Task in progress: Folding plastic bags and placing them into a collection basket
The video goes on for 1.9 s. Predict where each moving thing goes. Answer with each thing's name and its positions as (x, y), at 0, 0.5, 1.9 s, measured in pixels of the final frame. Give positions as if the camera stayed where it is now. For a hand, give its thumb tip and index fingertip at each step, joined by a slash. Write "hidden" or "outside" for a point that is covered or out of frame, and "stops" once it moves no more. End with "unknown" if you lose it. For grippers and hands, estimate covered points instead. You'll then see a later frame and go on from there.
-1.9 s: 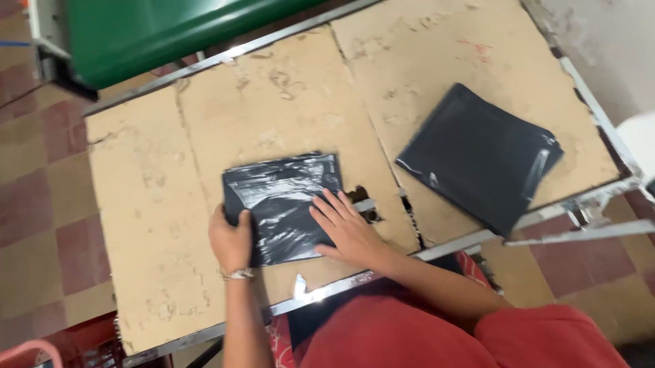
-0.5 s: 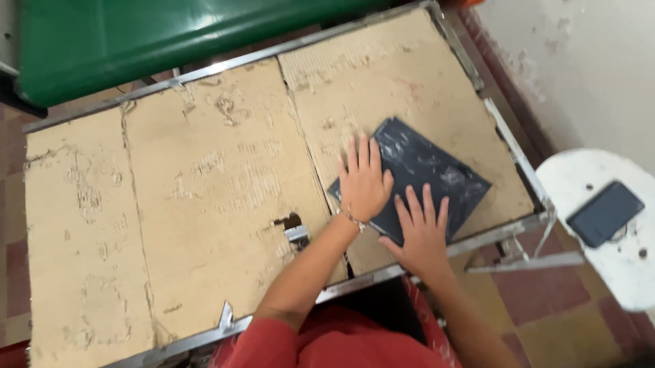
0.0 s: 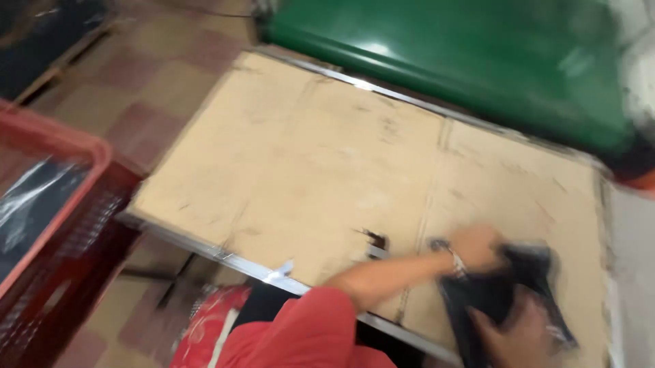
folded black plastic bags: (504, 296) (321, 215) outside
stack of folded black plastic bags: (499, 303) (327, 224) hidden
left hand: (508, 263)/(493, 256) (226, 232)/(247, 204) outside
right hand: (472, 313)/(518, 287) (392, 226)/(383, 196) (33, 262)/(40, 236)

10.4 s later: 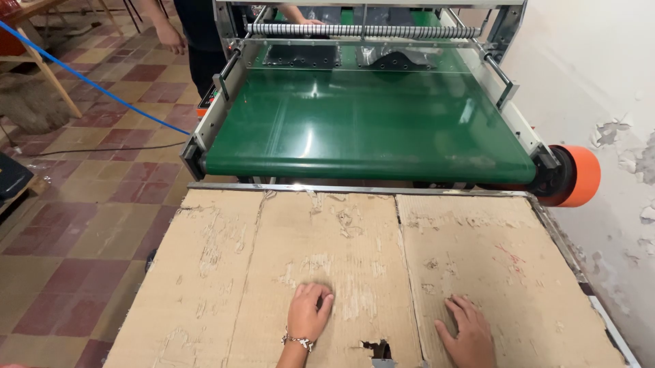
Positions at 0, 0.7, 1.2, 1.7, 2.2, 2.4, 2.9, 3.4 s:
left hand: (329, 296)/(329, 298) (330, 296)/(330, 299) (330, 296)/(330, 298) (359, 310)/(340, 279) (349, 316)/(328, 274) (342, 315)/(326, 281) stops
right hand: (437, 322)/(446, 301) (438, 322)/(447, 301) (437, 323)/(446, 302) (396, 324)/(413, 293) (388, 311)/(414, 273) (394, 312)/(415, 279) stops

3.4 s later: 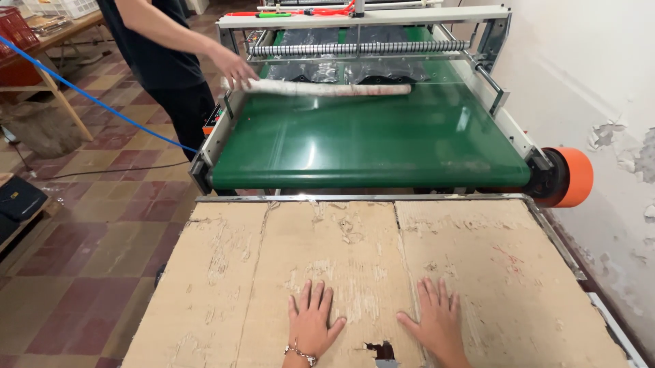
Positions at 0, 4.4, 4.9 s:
left hand: (344, 318)/(330, 289) outside outside

